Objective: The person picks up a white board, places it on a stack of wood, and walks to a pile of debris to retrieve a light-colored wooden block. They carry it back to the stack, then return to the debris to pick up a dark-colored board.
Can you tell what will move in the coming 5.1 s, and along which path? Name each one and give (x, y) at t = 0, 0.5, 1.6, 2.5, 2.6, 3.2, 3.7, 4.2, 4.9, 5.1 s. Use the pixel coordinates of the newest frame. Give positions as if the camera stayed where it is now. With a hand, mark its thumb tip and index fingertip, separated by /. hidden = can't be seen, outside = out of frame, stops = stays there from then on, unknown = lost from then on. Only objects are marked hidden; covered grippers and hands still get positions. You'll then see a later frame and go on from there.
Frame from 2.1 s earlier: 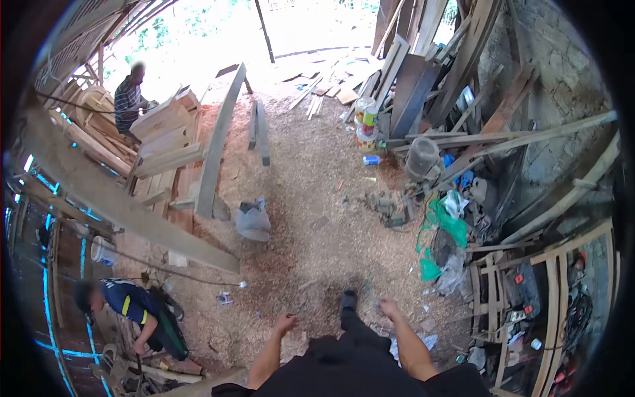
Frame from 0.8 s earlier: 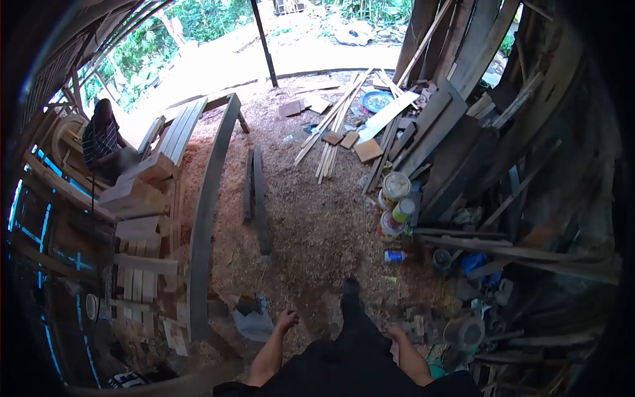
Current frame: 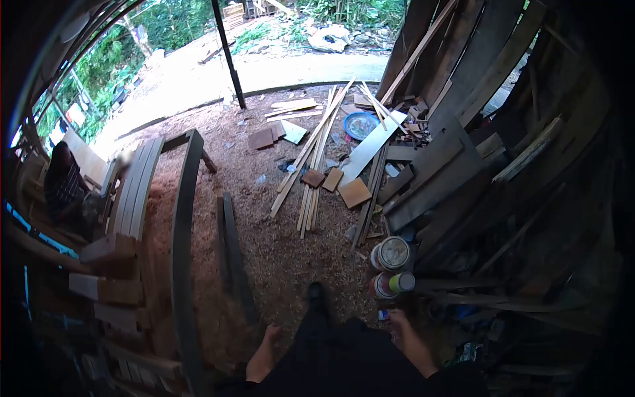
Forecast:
left hand: (281, 327)/(281, 325) (277, 237)/(278, 238) (267, 138)/(267, 142) (300, 86)/(299, 88) (307, 83)/(306, 86) (349, 82)/(350, 85) (362, 85)/(362, 87) (360, 110)/(359, 112) (389, 167)/(390, 162) (389, 167)/(386, 166)
right hand: (386, 314)/(384, 315) (364, 258)/(363, 259) (341, 149)/(341, 153) (343, 110)/(341, 111) (349, 96)/(348, 98) (339, 111)/(337, 111) (366, 94)/(367, 101) (370, 126)/(372, 131) (400, 176)/(404, 177) (403, 180)/(408, 182)

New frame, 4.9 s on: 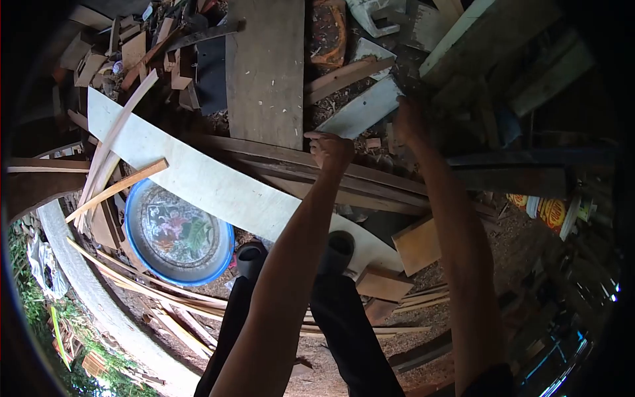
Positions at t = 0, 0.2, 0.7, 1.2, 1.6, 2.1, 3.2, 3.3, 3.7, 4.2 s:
short white board: (359, 111) (358, 112) (352, 115) outside hidden hidden outside (551, 387) (576, 352) hidden
left hand: (337, 141)/(310, 135) (321, 134)/(309, 140) (283, 128)/(281, 127) unknown
right hand: (402, 114)/(402, 98) (400, 101)/(406, 84) (431, 85)/(445, 84) unknown

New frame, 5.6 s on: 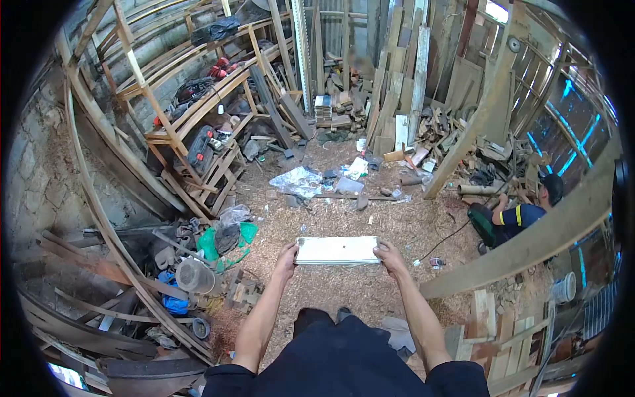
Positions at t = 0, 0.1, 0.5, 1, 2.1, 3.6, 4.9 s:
short white board: (337, 250) (345, 233) (349, 171) (335, 113) (322, 60) (323, 69) (318, 80)
left hand: (298, 246)/(299, 243) (303, 237)/(305, 235) (318, 195)/(319, 195) (313, 145)/(314, 146) (318, 84)/(317, 86) (321, 88)/(320, 90) (317, 98)/(315, 98)
right hand: (374, 251)/(378, 242) (378, 239)/(380, 231) (380, 195)/(382, 194) (364, 141)/(365, 144) (341, 83)/(340, 84) (326, 87)/(326, 87) (321, 98)/(323, 97)

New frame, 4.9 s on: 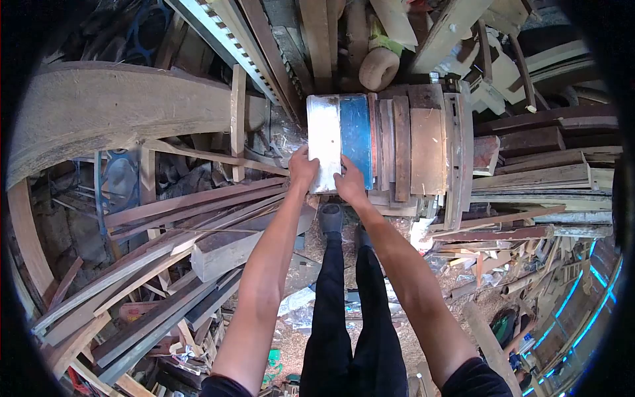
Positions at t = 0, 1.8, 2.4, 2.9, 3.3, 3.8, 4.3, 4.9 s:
short white board: (323, 142) (324, 244) hidden hidden hidden hidden hidden hidden
left hand: (316, 160)/(310, 147) outside/(342, 396) (409, 395)/(410, 391) (422, 387)/(423, 381) outside outside stops
right hand: (337, 173)/(343, 154) (424, 309)/(427, 301) outside (334, 395)/(334, 391) outside outside outside outside

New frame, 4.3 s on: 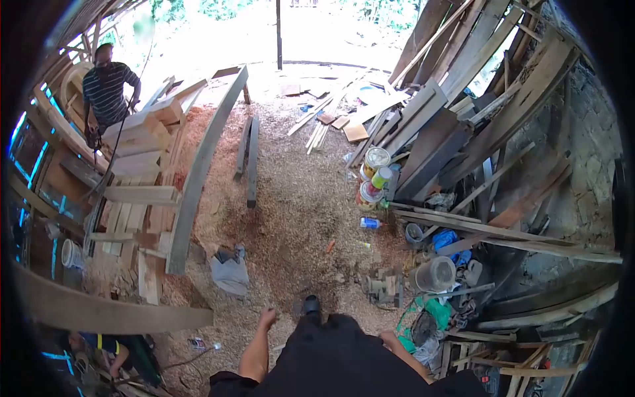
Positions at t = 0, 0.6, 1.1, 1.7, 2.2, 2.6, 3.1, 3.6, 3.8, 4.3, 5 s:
left hand: (274, 310)/(276, 311) (256, 238)/(255, 241) (262, 170)/(262, 171) (282, 112)/(282, 115) (295, 96)/(294, 100) (319, 73)/(319, 76) (304, 75)/(304, 78) (321, 63)/(321, 66) (324, 70)/(323, 73) (342, 110)/(341, 112) (354, 114)/(351, 114)
right hand: (379, 334)/(380, 335) (352, 235)/(350, 236) (336, 150)/(335, 152) (336, 136)/(335, 138) (352, 117)/(352, 119) (362, 97)/(361, 100) (353, 96)/(353, 98) (353, 79)/(354, 82) (355, 90)/(356, 93) (356, 129)/(356, 131) (359, 126)/(360, 131)

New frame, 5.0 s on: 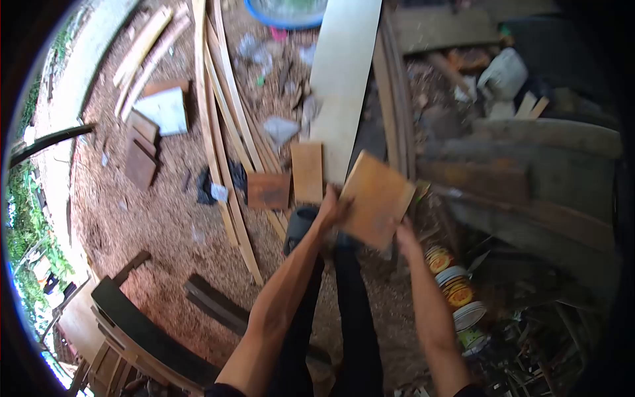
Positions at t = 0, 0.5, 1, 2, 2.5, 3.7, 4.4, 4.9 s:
square tan wooden board: (374, 199) (336, 344) outside outside outside outside outside outside
left hand: (353, 198)/(338, 190) (272, 376)/(287, 353) outside outside outside outside outside outside/(489, 395)
right hand: (391, 219)/(394, 213) (372, 366)/(389, 337) outside outside outside outside outside outside

